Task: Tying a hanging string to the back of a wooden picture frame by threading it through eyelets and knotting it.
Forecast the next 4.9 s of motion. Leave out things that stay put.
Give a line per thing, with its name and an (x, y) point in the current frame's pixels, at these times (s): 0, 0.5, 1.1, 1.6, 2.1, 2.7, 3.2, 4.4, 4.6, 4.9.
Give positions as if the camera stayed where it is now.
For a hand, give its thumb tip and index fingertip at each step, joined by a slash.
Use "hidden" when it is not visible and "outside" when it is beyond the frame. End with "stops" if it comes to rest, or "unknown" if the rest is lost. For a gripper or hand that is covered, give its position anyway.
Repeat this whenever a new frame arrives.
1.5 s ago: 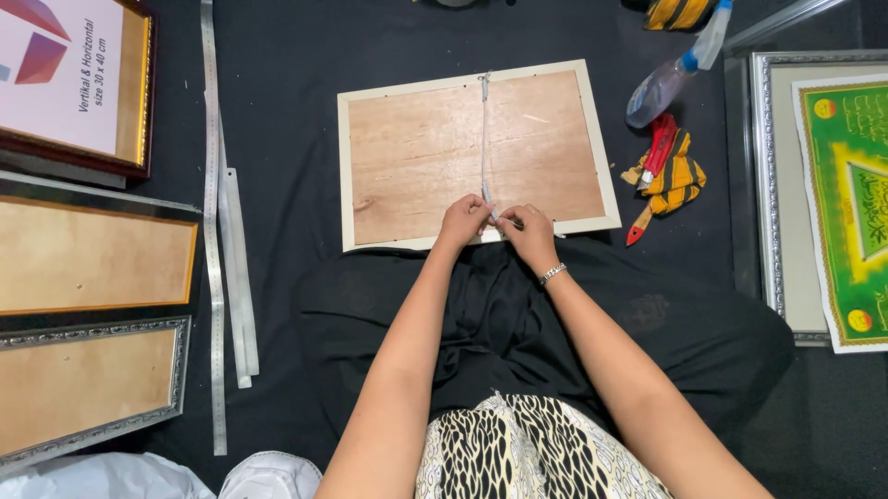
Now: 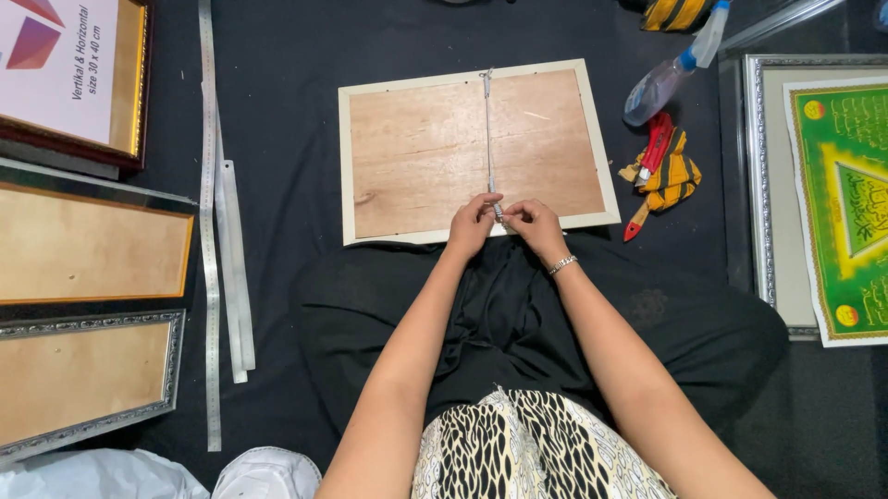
left hand: (492, 217)/(501, 198) (498, 221)/(499, 202) (501, 222)/(500, 203) (502, 221)/(503, 201) (495, 220)/(502, 204) (496, 219)/(505, 202) (506, 217)/(509, 201) (504, 204)/(511, 192) (507, 207)/(514, 192) (511, 213)/(512, 194)
right hand: (504, 221)/(505, 215) (507, 216)/(507, 212) (506, 217)/(513, 214) (510, 223)/(509, 217) (501, 231)/(508, 222) (504, 222)/(516, 219) (503, 223)/(511, 222) (518, 205)/(512, 212) (524, 212)/(527, 215) (532, 211)/(538, 203)

